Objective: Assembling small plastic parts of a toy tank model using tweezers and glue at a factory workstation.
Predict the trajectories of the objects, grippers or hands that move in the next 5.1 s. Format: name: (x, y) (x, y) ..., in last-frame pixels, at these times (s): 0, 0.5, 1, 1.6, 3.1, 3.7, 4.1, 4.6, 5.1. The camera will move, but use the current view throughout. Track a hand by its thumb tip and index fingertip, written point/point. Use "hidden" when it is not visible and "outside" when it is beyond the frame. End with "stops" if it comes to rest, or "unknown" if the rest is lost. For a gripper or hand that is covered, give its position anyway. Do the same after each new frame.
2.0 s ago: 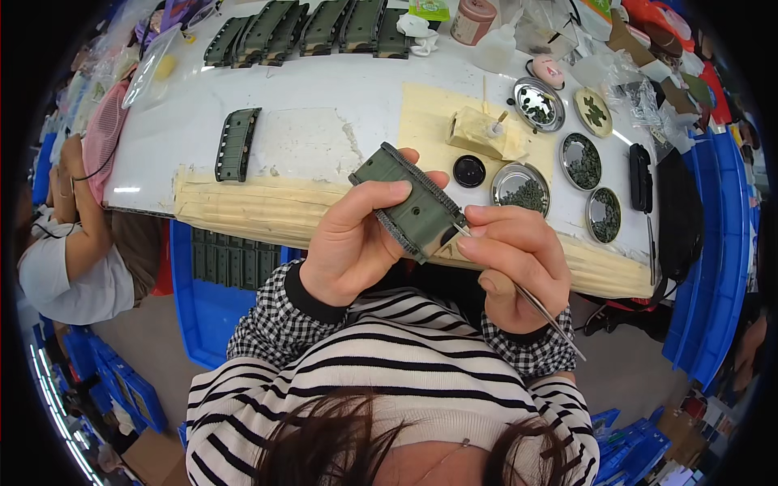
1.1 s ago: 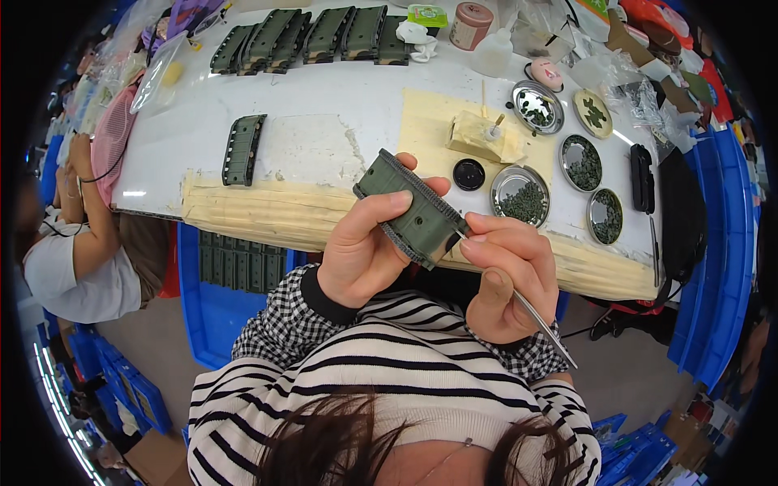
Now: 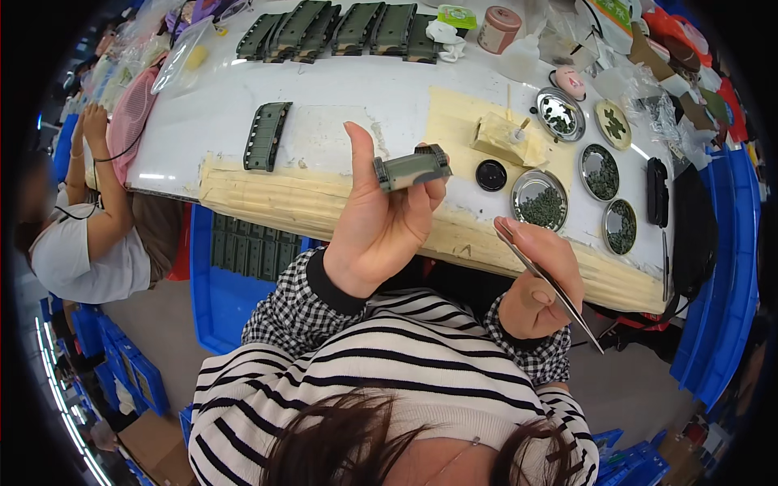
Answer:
green camouflage toy tank hull: (412, 168) (407, 149) (420, 176) (422, 188) (419, 195) (411, 187) (431, 196) (456, 221) (474, 245)
metal tweezers: (550, 286) (534, 285) (563, 280) (549, 270) (544, 278) (602, 243) (576, 221) (587, 223) (563, 219)
left hand: (344, 127)/(425, 149) (344, 119)/(425, 145) (331, 133)/(397, 123) (377, 148)/(396, 122) (383, 161)/(389, 130) (400, 153)/(407, 124) (435, 181)/(442, 161) (456, 191)/(472, 206) (476, 195)/(484, 227)
right hand: (529, 295)/(515, 231) (497, 278)/(496, 227) (538, 280)/(525, 225) (508, 253)/(501, 217) (504, 245)/(494, 224) (592, 218)/(569, 199) (543, 203)/(543, 201) (565, 203)/(542, 204) (535, 208)/(506, 210)

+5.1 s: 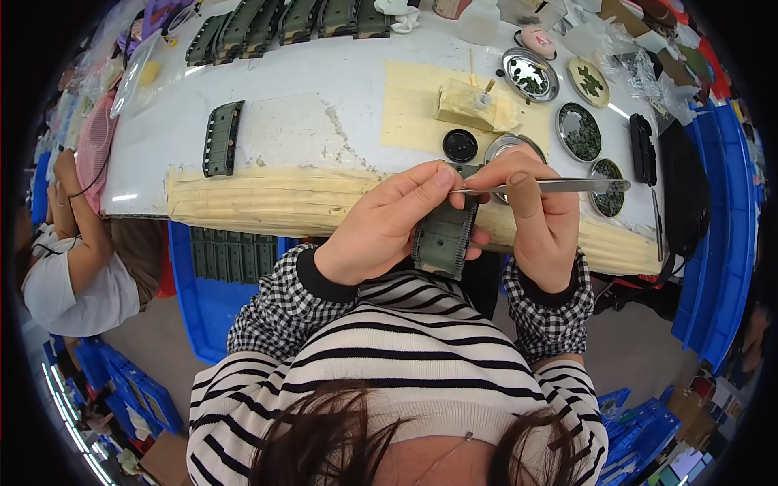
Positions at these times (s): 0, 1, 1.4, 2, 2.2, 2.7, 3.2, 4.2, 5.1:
green camouflage toy tank hull: (446, 224) (430, 212) (430, 212) (387, 179) (381, 179) (371, 168) (382, 160) (386, 165) (374, 125)
metal tweezers: (542, 186) (490, 270) (490, 270) (532, 171) (523, 164) (542, 180) (514, 230) (501, 269) (571, 234)
left hand: (442, 170)/(455, 203) (421, 161)/(441, 192) (420, 163)/(442, 192) (393, 178)/(390, 128) (376, 172)/(383, 135) (362, 152)/(366, 128) (375, 147)/(380, 123) (377, 151)/(378, 123) (306, 120)/(368, 100)
right hand: (509, 177)/(477, 182) (452, 239)/(449, 205) (452, 241)/(451, 206) (491, 152)/(482, 146) (481, 151)/(476, 144) (496, 160)/(485, 153) (455, 214)/(441, 198) (433, 254)/(435, 216) (578, 234)/(526, 194)

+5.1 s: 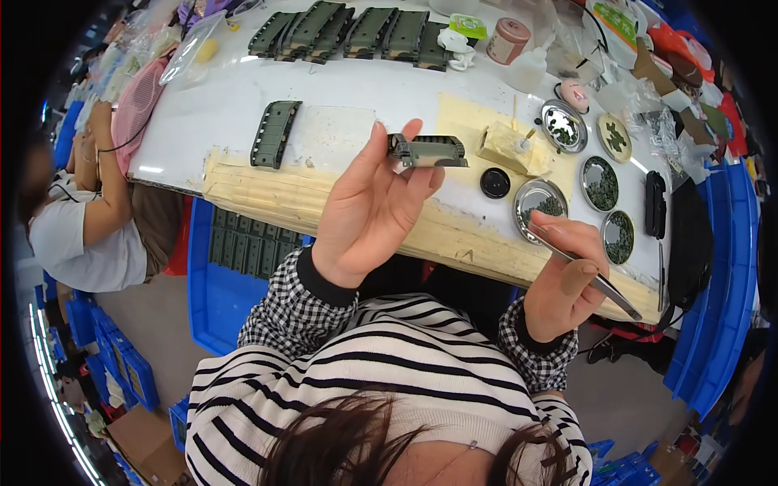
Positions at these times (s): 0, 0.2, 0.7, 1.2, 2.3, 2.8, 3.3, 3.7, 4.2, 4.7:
green camouflage toy tank hull: (427, 151) (424, 128) (437, 136) (445, 140) (474, 226) (469, 227) (468, 229) (464, 227) (468, 216) (460, 208)
metal tweezers: (585, 270) (570, 278) (557, 278) (554, 275) (612, 193) (604, 175) (602, 170) (612, 171) (501, 280) (523, 293)
left hand: (369, 133)/(424, 127) (373, 116)/(445, 131) (388, 120)/(453, 137) (393, 130)/(459, 140) (473, 242)/(484, 211) (468, 242)/(477, 209) (470, 236)/(462, 161) (474, 229)/(487, 222) (488, 221)/(498, 211) (476, 230)/(482, 224)
right hand: (591, 269)/(550, 232) (565, 274)/(532, 235) (539, 264)/(523, 230) (532, 258)/(518, 223) (610, 189)/(610, 180) (599, 175)/(604, 172) (602, 172)/(605, 171) (617, 175)/(617, 166) (511, 234)/(516, 214) (500, 243)/(506, 229)

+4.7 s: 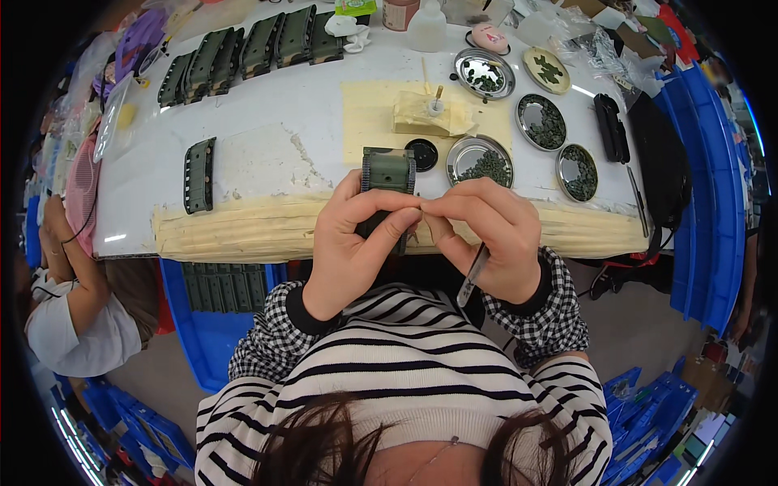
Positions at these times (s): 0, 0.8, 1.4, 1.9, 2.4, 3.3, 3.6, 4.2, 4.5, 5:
green camouflage toy tank hull: (387, 194) (399, 208) (404, 214) (395, 207) (398, 210) (392, 211) (408, 199) (411, 217) (415, 217) (419, 212)
metal tweezers: (477, 265) (472, 242) (467, 269) (601, 175) (596, 170) (603, 173) (549, 222) (483, 282) (490, 279) (479, 247)
left hand: (409, 211)/(416, 203) (408, 221)/(395, 161) (409, 228)/(403, 170) (403, 211)/(390, 155) (408, 216)/(397, 161) (411, 223)/(416, 194) (431, 217)/(436, 206) (410, 201)/(418, 221) (418, 214)/(431, 195) (419, 234)/(411, 149)
right hand: (438, 218)/(437, 203) (451, 189)/(447, 166) (461, 217)/(445, 180) (594, 170)/(597, 164) (577, 162)/(584, 158) (591, 164)/(592, 153) (491, 203)/(487, 187) (447, 228)/(433, 202) (453, 223)/(451, 201) (443, 192)/(443, 171)

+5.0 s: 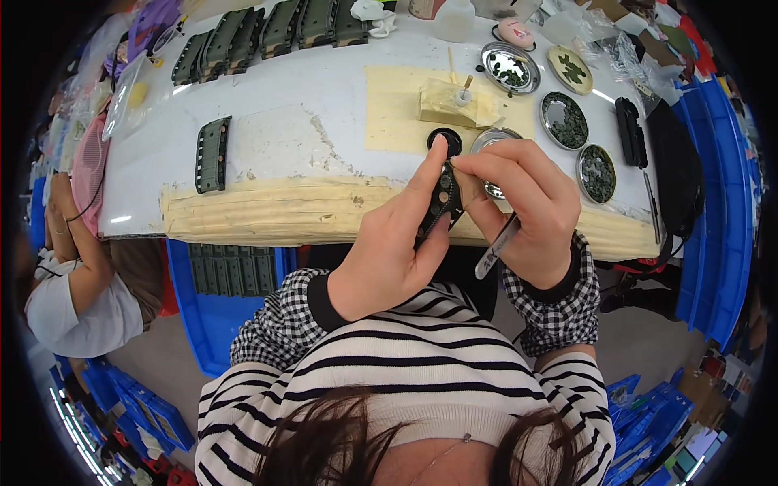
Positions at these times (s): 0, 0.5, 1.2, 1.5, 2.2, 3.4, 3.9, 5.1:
green camouflage toy tank hull: (442, 202) (445, 199) (447, 198) (446, 201) (401, 189) (408, 205) (400, 161) (410, 181)
metal tweezers: (502, 241) (491, 249) (519, 251) (514, 255) (502, 100) (562, 152) hidden (496, 120)
thin glue applicator needle: (467, 85) (467, 85) (467, 85) (467, 85) (470, 88) (475, 120) (492, 89) (469, 88)
left hand: (440, 224)/(438, 137) (436, 223)/(445, 139) (440, 223)/(441, 134) (437, 225)/(444, 141) (387, 151)/(422, 132) (388, 161)/(447, 151) (399, 173)/(394, 115) (372, 184)/(425, 146)
right hand: (468, 182)/(472, 161) (473, 190)/(468, 161) (471, 190)/(464, 163) (469, 187)/(467, 169) (491, 98)/(483, 75) (499, 104)/(487, 102) (508, 90)/(510, 88) (486, 96)/(482, 77)

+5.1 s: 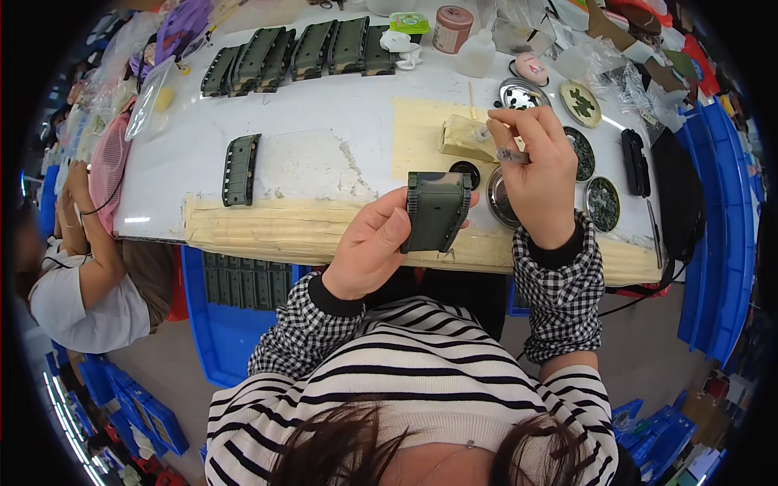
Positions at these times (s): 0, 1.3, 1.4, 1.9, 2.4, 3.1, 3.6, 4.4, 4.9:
green camouflage toy tank hull: (435, 211) (261, 164) stops
green camouflage toy tank hull: (255, 55) (255, 55) (255, 55) (216, 57) (386, 202) (429, 222) (448, 238) (448, 234) (391, 206)
metal tweezers: (512, 156) (577, 236) (574, 236) (571, 234) (560, 206) (571, 205) (533, 217) (525, 210) (540, 193)
left hand: (403, 213)/(447, 178) (252, 88)/(226, 75) (260, 56)/(231, 45) (233, 66)/(231, 51) (387, 187)/(401, 176) (429, 202)/(447, 198) (425, 192)/(446, 226) (420, 192)/(442, 229) (400, 207)/(394, 158)
right hand: (503, 133)/(501, 115) (546, 202)/(542, 191) (544, 201)/(537, 190) (554, 215)/(543, 201) (525, 196)/(525, 192) (558, 191)/(522, 193) (499, 211)/(477, 208) (491, 207)/(466, 206) (503, 178)/(492, 174)

